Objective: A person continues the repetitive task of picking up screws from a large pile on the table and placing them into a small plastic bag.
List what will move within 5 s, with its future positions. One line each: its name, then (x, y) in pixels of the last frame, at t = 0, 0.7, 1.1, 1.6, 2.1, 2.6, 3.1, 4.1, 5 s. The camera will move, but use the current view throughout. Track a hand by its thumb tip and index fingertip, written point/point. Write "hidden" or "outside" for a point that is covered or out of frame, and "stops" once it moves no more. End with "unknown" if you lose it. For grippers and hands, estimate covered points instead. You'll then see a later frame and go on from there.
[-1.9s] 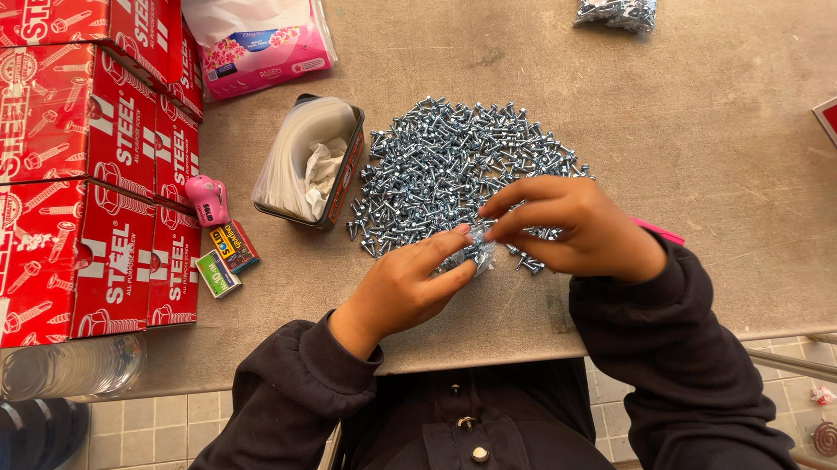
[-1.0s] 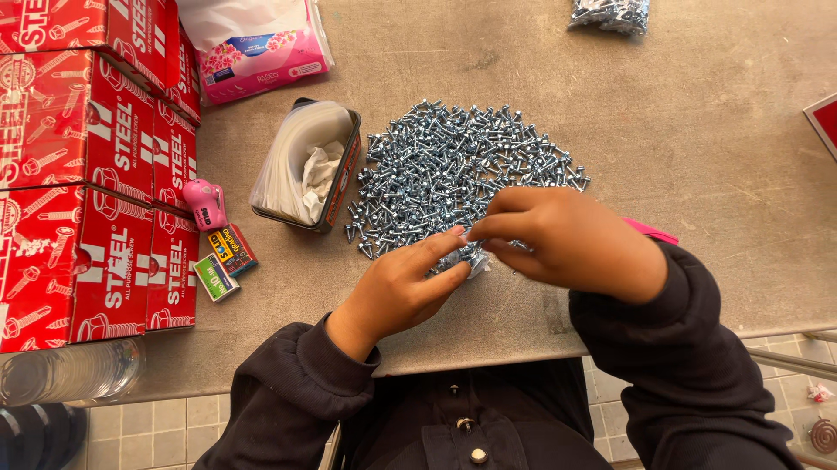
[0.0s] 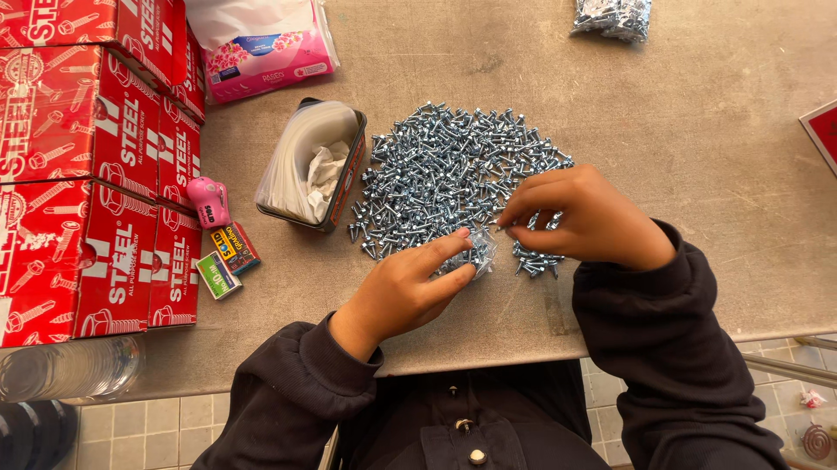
small clear plastic bag of screws: (475, 253) (478, 262) (490, 277) (489, 280) (485, 287) (497, 292) (483, 277) (490, 273) (500, 263)
left hand: (459, 277)/(475, 271) (465, 272)/(469, 272) (477, 278)/(469, 280) (479, 282)/(468, 281) (472, 301)/(470, 299) (482, 307)/(477, 318) (491, 296)/(464, 282) (483, 257)/(475, 253) (490, 237)/(486, 240)
right hand: (510, 232)/(505, 228) (498, 261)/(498, 269) (514, 272)/(516, 280) (521, 279)/(508, 286) (496, 280)/(501, 279) (513, 281)/(512, 269) (497, 258)/(492, 251) (496, 244)/(498, 252) (521, 254)/(506, 247)

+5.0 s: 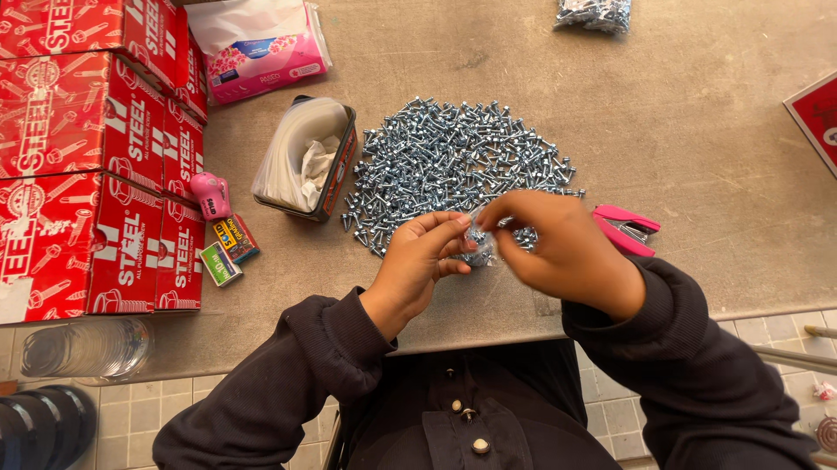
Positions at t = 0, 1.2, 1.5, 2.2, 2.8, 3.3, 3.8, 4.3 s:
small clear plastic bag of screws: (479, 242) (472, 223) stops
left hand: (470, 218)/(468, 222) (459, 207)/(456, 197) (461, 216)/(460, 206) stops
right hand: (497, 231)/(481, 225) (519, 202)/(503, 192) (510, 202)/(497, 197) (515, 194)/(504, 186) (507, 211)/(498, 207) (477, 210)/(474, 216) (503, 206)/(488, 191) (510, 205)/(501, 188)

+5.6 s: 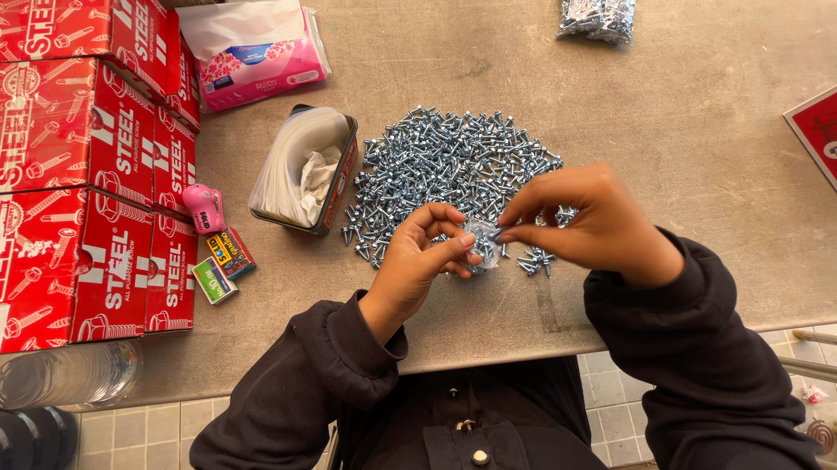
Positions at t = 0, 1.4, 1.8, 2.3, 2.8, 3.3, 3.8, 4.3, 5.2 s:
right hand: (502, 235)/(500, 228) (497, 244)/(478, 235) (506, 253)/(489, 240) (528, 206)/(533, 200) (513, 240)/(514, 229) (521, 213)/(512, 206) (496, 240)/(483, 233) (509, 228)/(500, 220) (506, 247)/(498, 242)

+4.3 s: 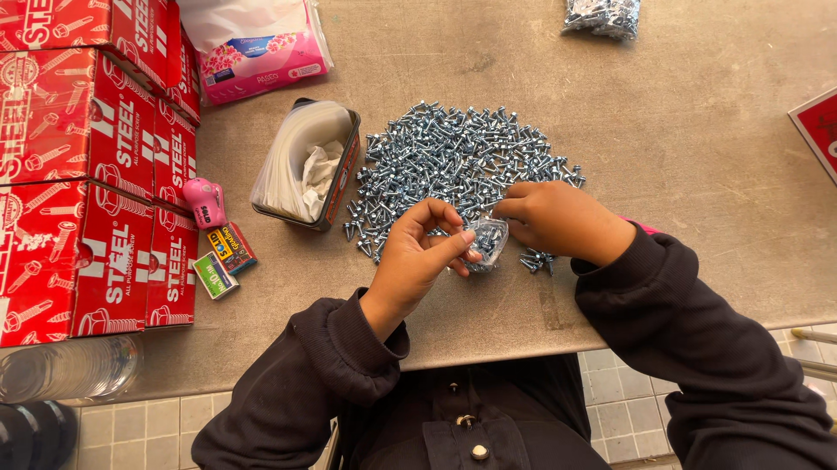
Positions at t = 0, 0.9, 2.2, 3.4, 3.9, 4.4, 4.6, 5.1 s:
right hand: (512, 225)/(503, 217) (511, 244)/(502, 239) (535, 204)/(522, 199) (529, 216)/(517, 207) (510, 234)/(490, 235) (517, 260)/(515, 249) (514, 244)/(519, 235) (508, 233)/(500, 232)

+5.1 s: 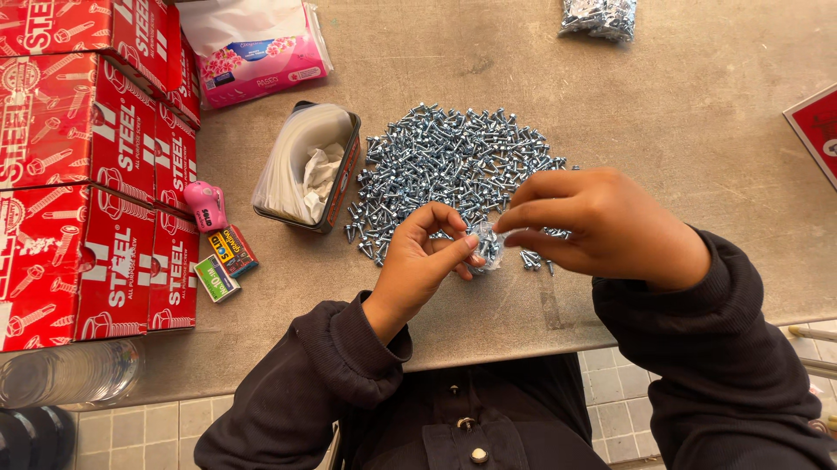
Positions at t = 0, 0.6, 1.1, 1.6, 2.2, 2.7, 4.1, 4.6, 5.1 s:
right hand: (508, 234)/(500, 233) (496, 243)/(494, 224) (509, 233)/(511, 228) (514, 216)/(510, 211) (513, 234)/(498, 222) (479, 239)/(496, 228) (551, 253)/(527, 232) (537, 246)/(530, 239) (531, 235)/(520, 225)

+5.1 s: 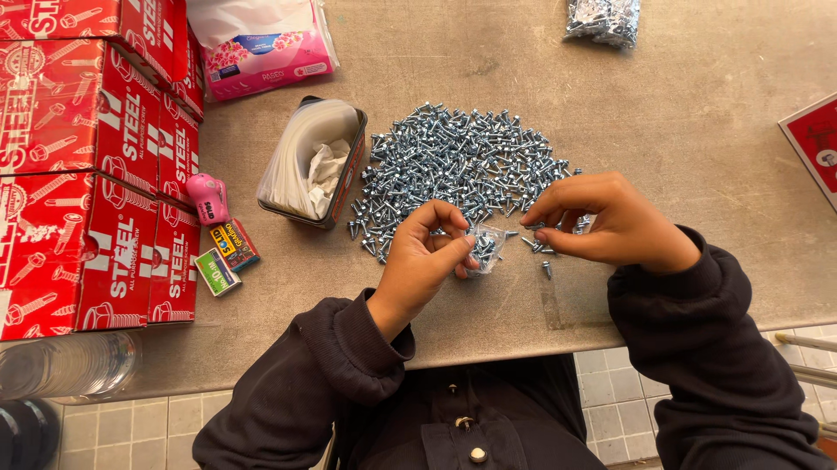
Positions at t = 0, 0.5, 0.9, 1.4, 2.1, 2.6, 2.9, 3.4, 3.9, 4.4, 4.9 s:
small silver screw: hidden hidden hidden hidden hidden hidden (531, 241) (510, 225) hidden hidden hidden
right hand: (536, 235)/(526, 225) (524, 212)/(510, 204) (512, 250)/(514, 246) (527, 254)/(522, 249) (501, 241)/(492, 230) (545, 275)/(543, 264) (539, 249)/(536, 235) (516, 222)/(510, 217) (525, 221)/(518, 209) (509, 215)/(507, 207) (503, 189)/(486, 161)

